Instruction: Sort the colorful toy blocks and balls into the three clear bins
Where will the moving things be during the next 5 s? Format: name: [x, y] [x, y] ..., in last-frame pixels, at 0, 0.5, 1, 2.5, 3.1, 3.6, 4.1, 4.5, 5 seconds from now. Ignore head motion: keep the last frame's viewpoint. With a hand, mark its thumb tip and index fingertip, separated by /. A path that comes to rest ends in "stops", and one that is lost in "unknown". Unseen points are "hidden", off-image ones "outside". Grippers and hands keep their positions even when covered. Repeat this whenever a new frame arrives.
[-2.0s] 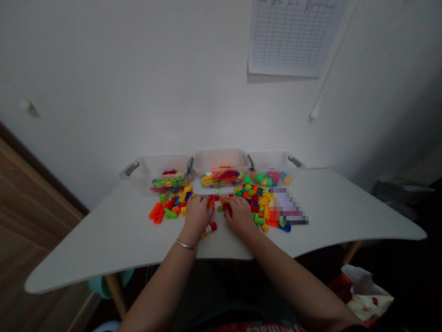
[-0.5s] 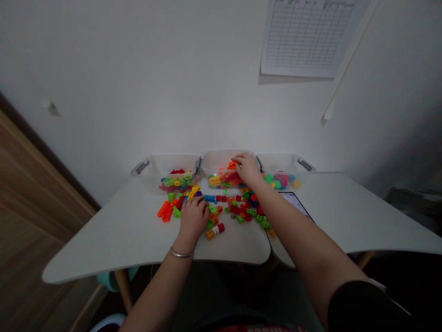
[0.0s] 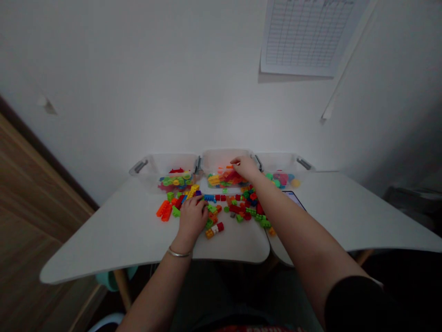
red block: [233, 209] [233, 209] [233, 209] [228, 212] [238, 162] hidden hidden hidden hidden
right hand: [235, 166]/[230, 164] [232, 163]/[230, 163] [242, 162]/[235, 163] [224, 213]/[223, 212] [235, 162]/[232, 161] [233, 166]/[229, 163] [233, 210]/[233, 205] [235, 211]/[234, 209] [238, 209]/[234, 209]

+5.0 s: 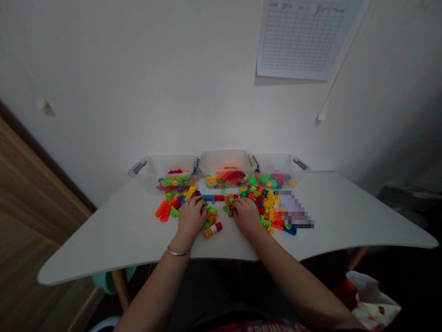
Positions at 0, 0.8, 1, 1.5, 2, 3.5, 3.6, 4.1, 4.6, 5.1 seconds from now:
red block: [234, 210] [247, 159] [243, 166] hidden hidden hidden hidden hidden hidden hidden
lime green block: hidden [240, 214] [240, 214] [240, 214] hidden [239, 194] [241, 184] [238, 170] [241, 172] hidden
right hand: [235, 208]/[232, 209] [245, 161]/[242, 154] [240, 165]/[238, 162] [240, 165]/[239, 167] [229, 201]/[227, 199] [234, 193]/[234, 190] [236, 183]/[234, 179] [233, 169]/[233, 164] [237, 170]/[235, 164] [236, 206]/[236, 202]

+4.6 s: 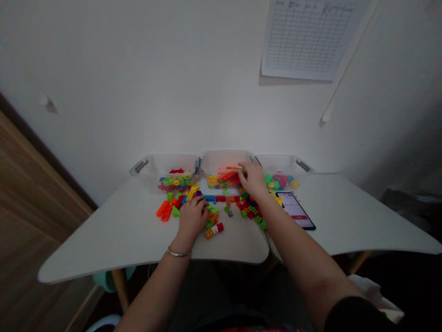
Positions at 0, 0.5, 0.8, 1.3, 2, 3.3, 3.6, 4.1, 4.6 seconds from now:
red block: [240, 205] [240, 205] [239, 205] [239, 208] [249, 162] hidden hidden hidden hidden
right hand: [240, 171]/[238, 164] [238, 207]/[238, 203] [240, 208]/[240, 204] [239, 209]/[235, 204] [245, 164]/[243, 158] [244, 189]/[242, 185] [242, 207]/[243, 203] [242, 207]/[240, 206] [241, 207]/[237, 205]

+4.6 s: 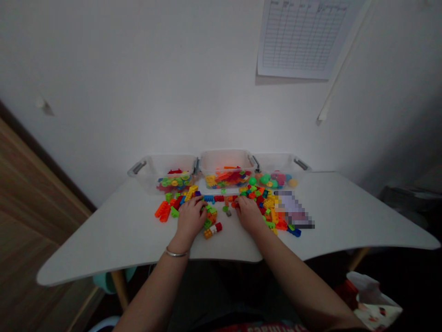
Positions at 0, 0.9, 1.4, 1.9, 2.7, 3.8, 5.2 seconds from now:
small red piece: [235, 204] [248, 165] [245, 168] hidden hidden hidden hidden
right hand: [240, 206]/[235, 205] [248, 164]/[244, 166] [245, 168]/[244, 167] [246, 190]/[242, 189] [243, 209]/[238, 206] [250, 184]/[244, 175] [232, 203]/[228, 194]

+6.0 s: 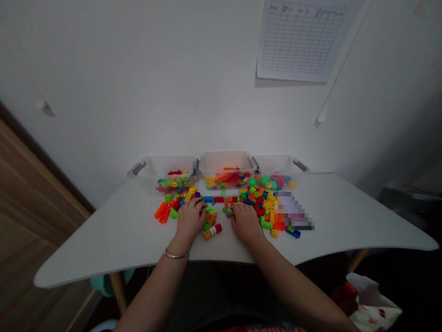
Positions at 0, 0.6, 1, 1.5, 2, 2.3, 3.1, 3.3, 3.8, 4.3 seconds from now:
small lime green block: [232, 213] [242, 194] [250, 169] hidden hidden hidden hidden hidden hidden hidden
small round orange piece: [232, 207] [232, 207] [232, 207] [232, 207] [232, 207] [232, 207] [230, 208] [230, 209] [230, 208] [222, 209]
left hand: [204, 210]/[206, 207] [204, 210]/[206, 207] [203, 210]/[206, 207] [203, 210]/[206, 207] [203, 210]/[206, 207] [203, 210]/[206, 207] [204, 209]/[206, 207] [205, 208]/[206, 206] [216, 209]/[218, 205] [222, 210]/[223, 205]
right hand: [234, 215]/[231, 209] [240, 196]/[238, 188] [248, 168]/[241, 166] [248, 176]/[240, 168] [244, 186]/[238, 171] [233, 207]/[227, 196] [232, 209]/[229, 208] [232, 210]/[228, 208] [228, 211]/[226, 209] [227, 214]/[224, 207]

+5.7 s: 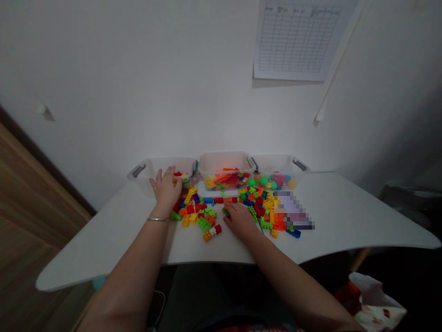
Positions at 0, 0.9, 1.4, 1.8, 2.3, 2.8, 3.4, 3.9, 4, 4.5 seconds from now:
small lime green piece: [225, 212] [225, 211] [211, 202] [167, 179] hidden hidden hidden hidden hidden hidden
left hand: [179, 178]/[176, 167] [222, 214]/[224, 208] [210, 202]/[207, 201] [169, 176]/[171, 175] [173, 177]/[177, 175] [177, 179]/[178, 171] [211, 222]/[210, 207] [216, 226]/[215, 212] [217, 228]/[215, 214] [218, 224]/[217, 212]
right hand: [226, 217]/[224, 210] [226, 214]/[223, 210] [225, 217]/[222, 211] [227, 217]/[220, 210] [225, 219]/[219, 209] [218, 217]/[209, 206] [223, 214]/[213, 209] [224, 211]/[218, 209] stops

